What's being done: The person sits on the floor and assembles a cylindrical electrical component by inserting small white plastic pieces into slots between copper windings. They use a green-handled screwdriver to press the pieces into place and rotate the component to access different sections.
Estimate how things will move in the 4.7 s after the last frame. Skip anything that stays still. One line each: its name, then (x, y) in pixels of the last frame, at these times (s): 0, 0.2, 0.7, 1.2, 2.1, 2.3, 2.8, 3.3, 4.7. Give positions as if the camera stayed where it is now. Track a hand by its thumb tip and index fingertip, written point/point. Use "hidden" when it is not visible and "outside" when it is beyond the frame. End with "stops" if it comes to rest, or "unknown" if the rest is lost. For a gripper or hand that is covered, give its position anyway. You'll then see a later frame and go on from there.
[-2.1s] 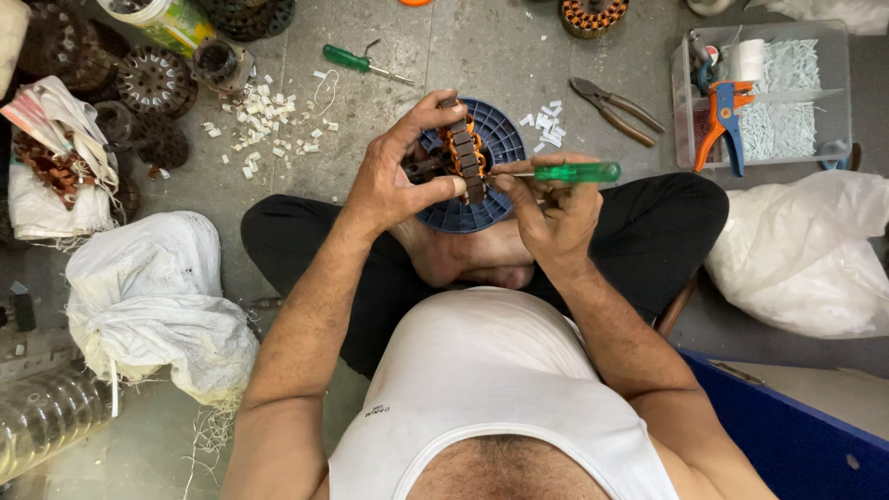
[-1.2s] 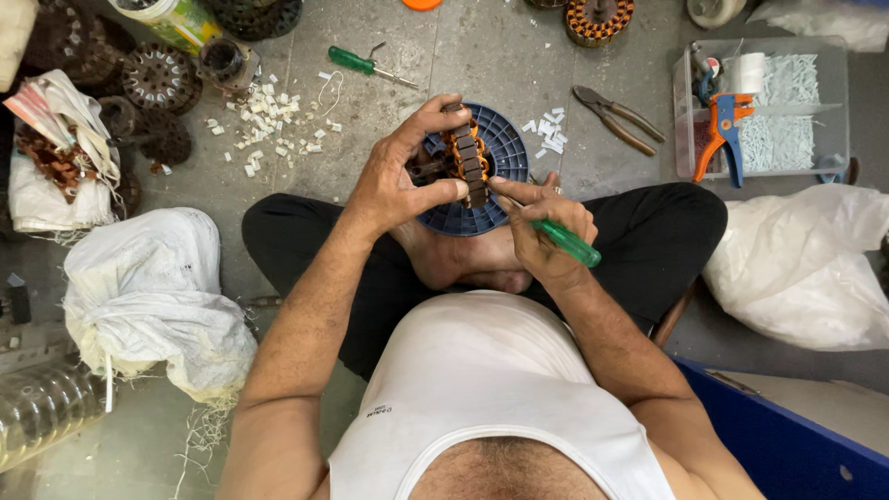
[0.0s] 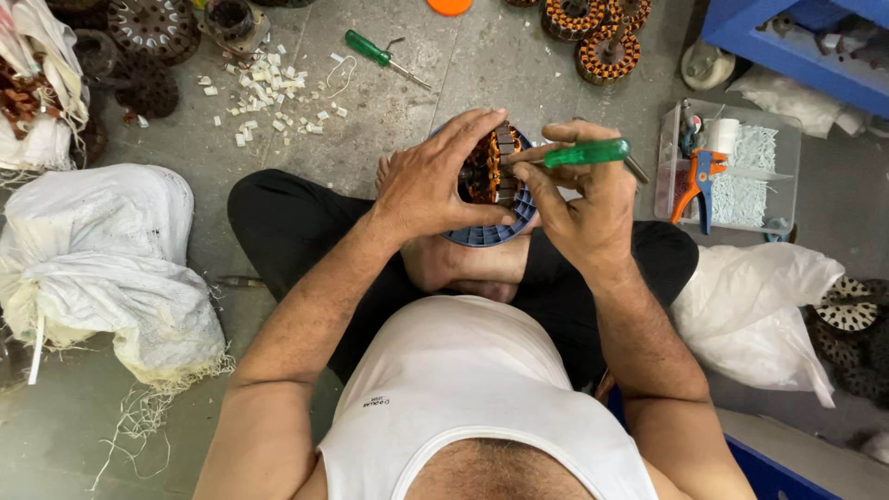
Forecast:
copper-wound stator with shaft: (497, 164) (497, 165) (478, 182) (507, 169) (506, 169) (508, 170) (508, 171) (502, 167) (508, 160)
green-handled screwdriver: hidden (544, 153) (502, 152) hidden hidden hidden hidden (617, 157) hidden
left hand: (512, 227)/(501, 113) (512, 230)/(501, 114) (513, 221)/(496, 110) (513, 227)/(501, 166) (511, 224)/(501, 180) (512, 226)/(502, 181) (512, 223)/(492, 186) (508, 232)/(502, 113) (498, 232)/(491, 106)
right hand: (522, 167)/(557, 129) (512, 166)/(543, 127) (491, 169)/(495, 139) (557, 163)/(593, 142) (541, 168)/(570, 151) (551, 162)/(584, 136) (547, 163)/(579, 141) (589, 189)/(599, 166) (559, 180)/(565, 170)

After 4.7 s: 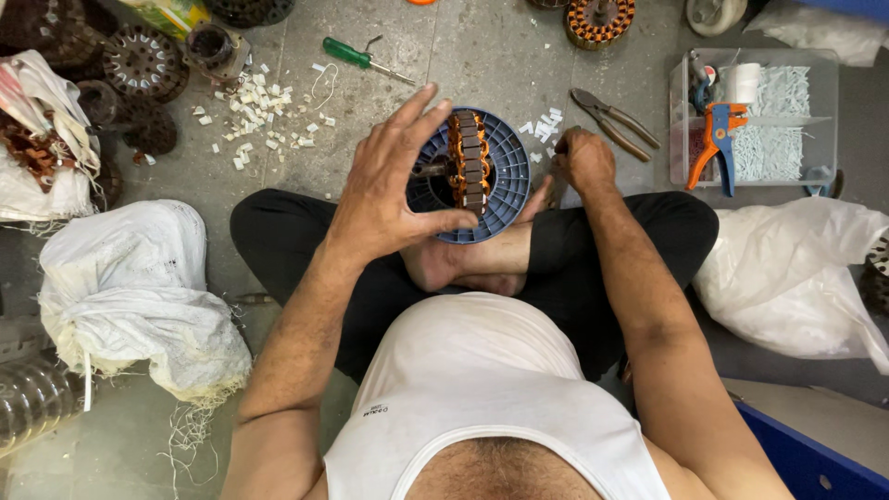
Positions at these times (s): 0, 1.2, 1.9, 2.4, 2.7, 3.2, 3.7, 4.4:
copper-wound stator with shaft: (468, 162) (473, 171) (473, 171) (473, 171) (485, 168) stops
small white plastic insert: hidden hidden (499, 264) (513, 238) (509, 188) (503, 187) (498, 188) (494, 190)
left hand: (472, 236)/(442, 109) (462, 261)/(461, 243) (486, 277)/(479, 263) (497, 254)/(492, 237) (481, 188)/(474, 123) (468, 198)/(477, 131) (467, 198)/(477, 138) (467, 198)/(481, 138)
right hand: (557, 161)/(563, 149) (565, 159)/(567, 148) (505, 269)/(508, 248) (518, 242)/(522, 225) (517, 200)/(520, 182) (507, 196)/(517, 186) (506, 196)/(511, 185) (497, 194)/(500, 182)

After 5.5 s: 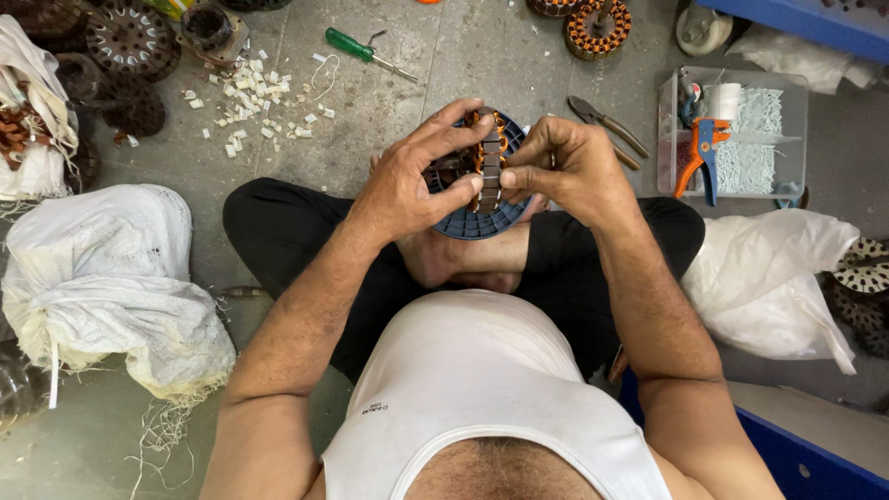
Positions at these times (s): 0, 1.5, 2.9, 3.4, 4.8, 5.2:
green-handled screwdriver: hidden (580, 195) (583, 172) (579, 202) (568, 214) (577, 196)
left hand: (475, 189)/(488, 131) (496, 220)/(485, 117) (482, 196)/(489, 122) (476, 187)/(491, 126) stops
right hand: (503, 172)/(519, 163) (535, 196)/(564, 177) (542, 174)/(568, 152) (528, 198)/(581, 177) (517, 195)/(546, 189) (523, 188)/(567, 181)

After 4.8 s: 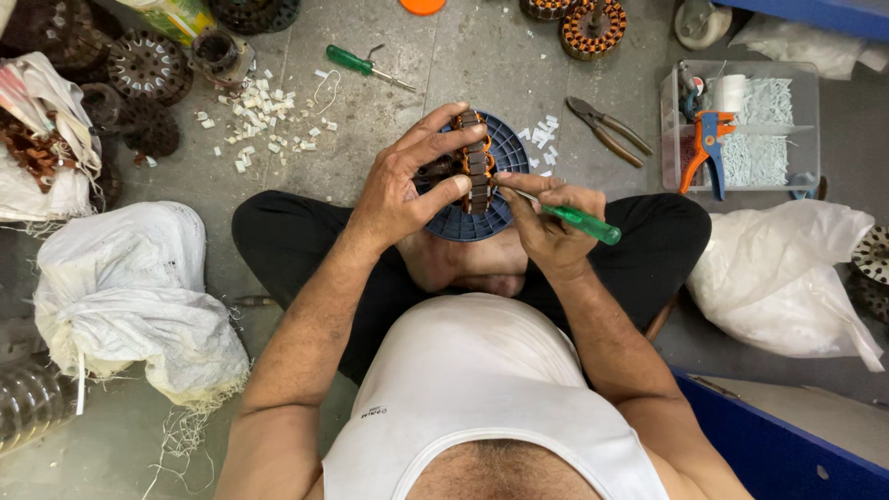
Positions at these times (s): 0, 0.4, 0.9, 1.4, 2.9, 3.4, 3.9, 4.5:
green-handled screwdriver: (558, 212) (567, 194) (571, 179) (493, 172) (571, 160) (555, 168) (563, 180) (566, 144)
left hand: (464, 189)/(476, 135) (463, 191)/(477, 137) (479, 221)/(474, 136) (485, 220)/(481, 131) (487, 220)/(467, 159) (487, 220)/(462, 186) (493, 217)/(462, 195) (490, 220)/(464, 187)
right hand: (507, 195)/(534, 188) (513, 188)/(555, 179) (521, 179)/(559, 162) (475, 177)/(488, 151) (527, 166)/(556, 142) (516, 170)/(543, 149) (514, 174)/(545, 162) (527, 158)/(556, 130)

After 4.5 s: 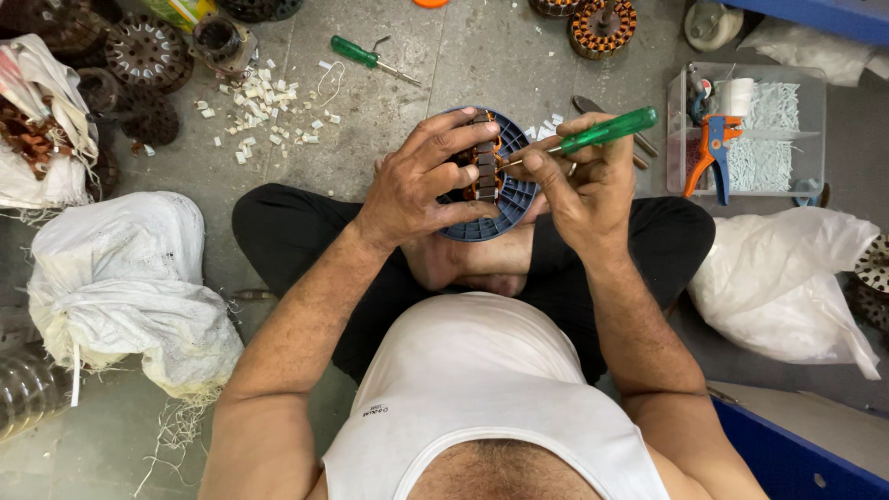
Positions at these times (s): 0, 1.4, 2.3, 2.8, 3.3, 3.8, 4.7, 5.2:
copper-wound stator with shaft: (485, 162) (474, 157) (444, 158) (465, 155) (482, 155) stops
green-handled screwdriver: (576, 140) (605, 150) hidden hidden hidden (599, 160) stops
small white plastic insert: hidden hidden hidden hidden hidden (561, 188) (530, 189) (510, 190)
left hand: (497, 216)/(471, 182) (426, 156)/(424, 151) (372, 121)/(377, 123) (464, 179)/(436, 121) (467, 167)/(454, 117) (487, 234)/(468, 209) (501, 290)/(492, 279) (492, 204)/(478, 171)
right hand: (536, 154)/(567, 126) (594, 181)/(618, 149) (563, 151)/(553, 144) (564, 145)/(563, 139) (565, 155)/(564, 146) (578, 195)/(579, 184) (509, 286)/(517, 270) (519, 201)/(520, 178)

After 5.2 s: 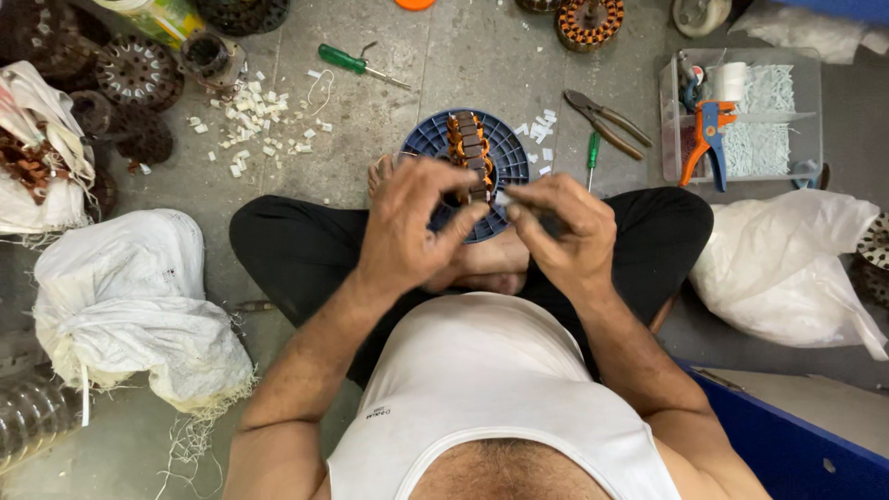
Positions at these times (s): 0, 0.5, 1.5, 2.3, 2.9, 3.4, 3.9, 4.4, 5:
small white plastic insert: (503, 200) (501, 182) (495, 180) (494, 181) (496, 183) (489, 182) (495, 182) hidden hidden
left hand: (484, 215)/(469, 183) (473, 188)/(475, 133) (470, 187)/(476, 136) (467, 194)/(475, 138) (467, 197)/(476, 136) (466, 193)/(476, 136) (469, 198)/(476, 137) (465, 194)/(474, 138) (452, 175)/(471, 137)
right hand: (513, 210)/(511, 188) (508, 194)/(510, 178) (503, 191)/(509, 180) (507, 181)/(508, 165) (506, 183)/(508, 168) (497, 184)/(502, 174) (501, 178)/(510, 167) (492, 178)/(503, 169) (585, 148)/(592, 140)

